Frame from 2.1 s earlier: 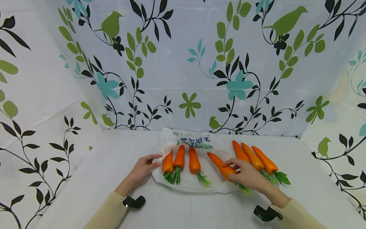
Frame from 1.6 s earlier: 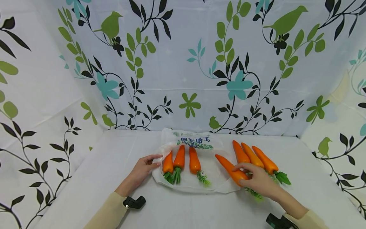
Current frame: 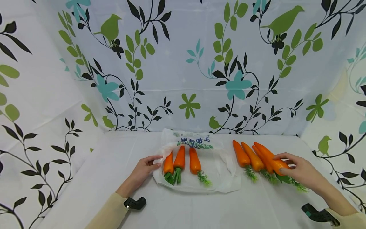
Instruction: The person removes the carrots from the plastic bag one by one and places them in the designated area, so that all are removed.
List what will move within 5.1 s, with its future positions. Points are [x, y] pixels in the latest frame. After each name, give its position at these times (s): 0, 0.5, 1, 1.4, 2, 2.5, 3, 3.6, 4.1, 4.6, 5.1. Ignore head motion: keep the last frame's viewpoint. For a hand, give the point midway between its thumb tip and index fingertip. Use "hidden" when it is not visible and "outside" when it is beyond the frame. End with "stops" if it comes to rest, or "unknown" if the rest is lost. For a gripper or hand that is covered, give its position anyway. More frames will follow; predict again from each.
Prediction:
right hand: [270, 164] [277, 161] [277, 163] [276, 165] [275, 165] [276, 165] [276, 163] [263, 162] [244, 166] [227, 167] [212, 167]

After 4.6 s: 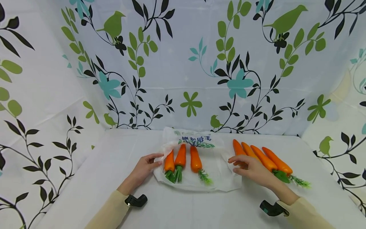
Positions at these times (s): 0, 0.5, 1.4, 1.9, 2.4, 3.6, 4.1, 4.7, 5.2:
orange carrot with feathery leaves: [195, 160] [195, 160] [195, 160] [195, 160] [196, 160] [199, 160] [200, 160] [209, 162] [221, 166]
right hand: [228, 165] [213, 165] [197, 161] [195, 162] [193, 160] [195, 162] [197, 161] [206, 162] [218, 166]

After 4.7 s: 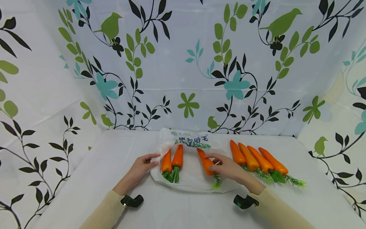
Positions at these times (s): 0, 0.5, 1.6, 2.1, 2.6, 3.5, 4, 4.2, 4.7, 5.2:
orange carrot with feathery leaves: [206, 163] [218, 166] [242, 168] [254, 167] [265, 161] [290, 156] [289, 159] [287, 160] [284, 157] [283, 154]
right hand: [203, 163] [215, 167] [240, 170] [250, 169] [264, 164] [288, 158] [288, 160] [287, 161] stops

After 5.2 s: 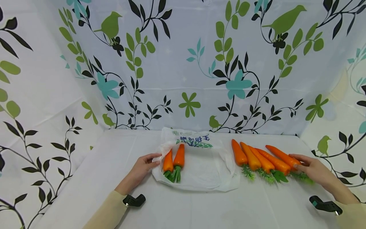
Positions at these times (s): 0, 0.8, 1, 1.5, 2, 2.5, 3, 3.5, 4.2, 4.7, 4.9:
right hand: [287, 160] [286, 164] [287, 162] [284, 156] [261, 156] [234, 159] [214, 158] [199, 157] [180, 160] [174, 159] [174, 160]

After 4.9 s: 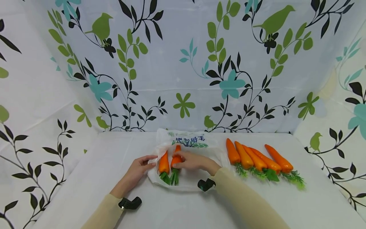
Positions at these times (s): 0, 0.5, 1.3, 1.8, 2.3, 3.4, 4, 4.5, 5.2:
orange carrot with green stalks: [176, 158] [181, 158] [184, 158] [190, 159] [203, 161] [246, 155] [276, 150] [291, 148] [288, 155]
right hand: [169, 161] [175, 162] [180, 159] [188, 161] [204, 162] [248, 156] [275, 150] [290, 150] [289, 157]

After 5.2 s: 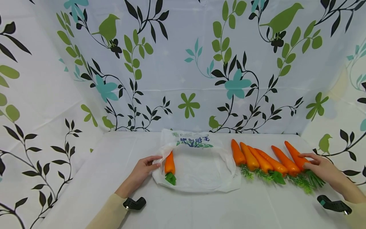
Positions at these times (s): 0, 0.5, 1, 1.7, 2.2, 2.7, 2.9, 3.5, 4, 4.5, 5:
right hand: [297, 159] [295, 163] [298, 160] [276, 154] [245, 155] [216, 156] [205, 157] [179, 159] [168, 163] stops

